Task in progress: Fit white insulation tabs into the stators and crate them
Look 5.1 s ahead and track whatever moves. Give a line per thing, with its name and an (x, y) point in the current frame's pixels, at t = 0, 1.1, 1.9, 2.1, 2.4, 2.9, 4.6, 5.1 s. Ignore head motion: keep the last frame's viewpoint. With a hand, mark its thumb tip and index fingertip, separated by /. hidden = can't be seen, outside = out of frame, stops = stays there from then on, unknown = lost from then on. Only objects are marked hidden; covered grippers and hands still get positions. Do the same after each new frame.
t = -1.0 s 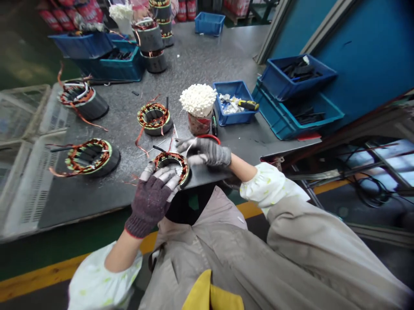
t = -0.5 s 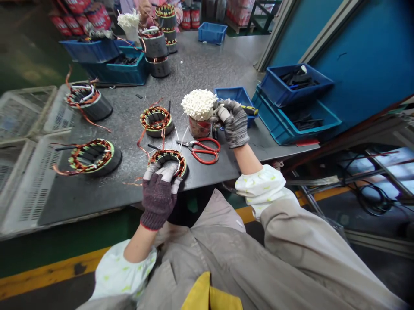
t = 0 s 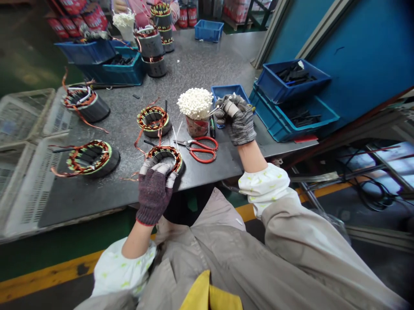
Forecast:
white plastic tie strip: (179, 131) (181, 131) (182, 133) (182, 133) (182, 133) (182, 133) (173, 138) (167, 136)
white plastic tie strip: hidden (184, 177) (182, 169) (182, 169) (183, 170) (180, 167) (193, 144) (185, 136)
left hand: (172, 175)/(173, 166) (171, 174)/(173, 169) (176, 174)/(179, 165) (177, 174)/(180, 165) (177, 176)/(181, 166) (178, 175)/(180, 165) (170, 186)/(177, 180) (178, 178)/(180, 172)

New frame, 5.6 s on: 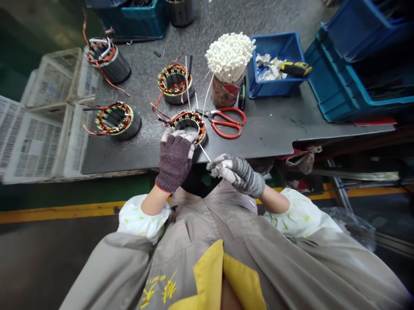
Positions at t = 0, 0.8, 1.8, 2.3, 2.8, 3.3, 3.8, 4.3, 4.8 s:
white plastic tie strip: (204, 152) (203, 152) (200, 142) (201, 138) (201, 140) (203, 143) (203, 142) (200, 136) (198, 140)
right hand: (218, 170)/(210, 176) (212, 164)/(209, 173) (197, 143)/(202, 144) (197, 142)/(202, 142) (198, 145)/(202, 144) (201, 145)/(205, 143) (197, 145)/(203, 150) (191, 143)/(203, 151) (199, 139)/(198, 144)

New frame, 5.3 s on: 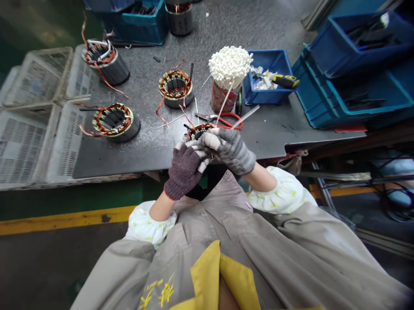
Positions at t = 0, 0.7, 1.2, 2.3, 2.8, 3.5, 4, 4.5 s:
copper-wound stator with black lead: (201, 139) (197, 137) (195, 134) (192, 135) (191, 136) (113, 120) (97, 107) (84, 87)
red-handled scissors: (222, 121) (221, 129) (251, 142) (230, 147) (243, 130) (231, 131) (239, 127) (239, 127)
white plastic tie strip: (224, 104) (194, 133) (190, 129) (191, 132) hidden hidden hidden hidden
left hand: (205, 160)/(207, 156) (193, 148)/(192, 143) (190, 146)/(189, 146) (182, 142)/(185, 138) (202, 147)/(197, 137) (149, 133)/(139, 130) (125, 121)/(109, 114) (117, 96)/(96, 94)
right hand: (200, 138)/(199, 148) (224, 138)/(225, 126) (241, 145)/(240, 136) (224, 158)/(231, 142) (234, 134)/(244, 129) (230, 136)/(227, 131) (197, 175)/(188, 166) (200, 164)/(196, 155)

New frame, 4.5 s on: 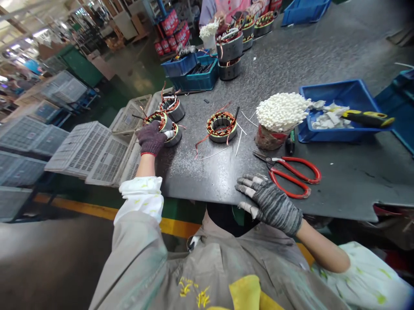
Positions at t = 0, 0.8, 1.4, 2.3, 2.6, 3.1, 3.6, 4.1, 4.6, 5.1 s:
copper-wound stator with black lead: (222, 127) (221, 140) (243, 178) (238, 179) (237, 180) (238, 178) (236, 177) stops
white plastic tie strip: hidden hidden hidden hidden hidden hidden (304, 130) (249, 197) (248, 187) (246, 185)
left hand: (176, 129)/(162, 128) (227, 153)/(222, 146) (246, 196)/(245, 183) (239, 217)/(243, 211) (237, 189)/(237, 174) (234, 189)/(240, 182) (238, 187)/(240, 177) (237, 187)/(241, 176) stops
right hand: (240, 198)/(235, 188) (240, 193)/(235, 186) (274, 157)/(269, 160) (237, 192)/(240, 183) (227, 194)/(238, 186) (288, 140)/(285, 146) (327, 122)/(320, 120) (261, 221)/(254, 224) (248, 189)/(249, 186) (246, 189)/(246, 186)

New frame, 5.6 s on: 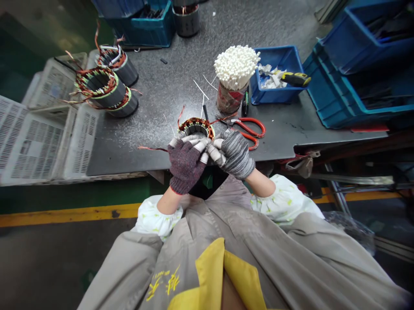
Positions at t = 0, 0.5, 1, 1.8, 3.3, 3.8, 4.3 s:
copper-wound stator with black lead: (196, 135) (196, 136) (205, 141) (202, 142) (196, 138) stops
white plastic tie strip: (211, 143) (207, 147) (208, 133) (208, 113) (223, 110) stops
white plastic tie strip: hidden hidden hidden hidden (256, 75) (218, 159) (211, 151)
left hand: (205, 152)/(208, 143) (200, 152)/(201, 145) (210, 159)/(212, 153) (203, 158)/(208, 153) (200, 152)/(205, 145) (200, 152)/(204, 146) (201, 149)/(201, 139)
right hand: (207, 148)/(214, 156) (209, 146)/(209, 151) (218, 131)/(216, 137) (209, 140)/(208, 141) (254, 70)/(251, 74) (234, 183)/(230, 188) (214, 148)/(214, 149)

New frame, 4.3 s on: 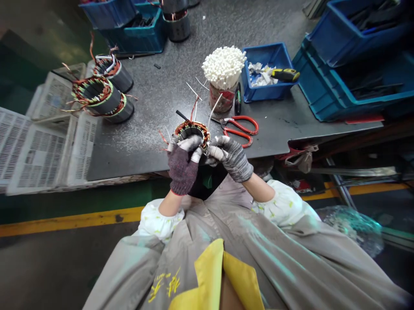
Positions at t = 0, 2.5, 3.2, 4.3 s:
white plastic tie strip: (214, 108) (216, 100) (196, 107) (197, 110)
white plastic tie strip: (204, 151) (226, 126) (215, 115) (215, 107)
white plastic tie strip: hidden hidden (241, 78) (199, 157)
left hand: (195, 150)/(195, 140) (194, 159)/(197, 155) (194, 156)/(198, 150) (194, 151)/(190, 135)
right hand: (206, 148)/(208, 149) (204, 146)/(206, 146) (245, 65)/(248, 71) (206, 169)/(198, 169)

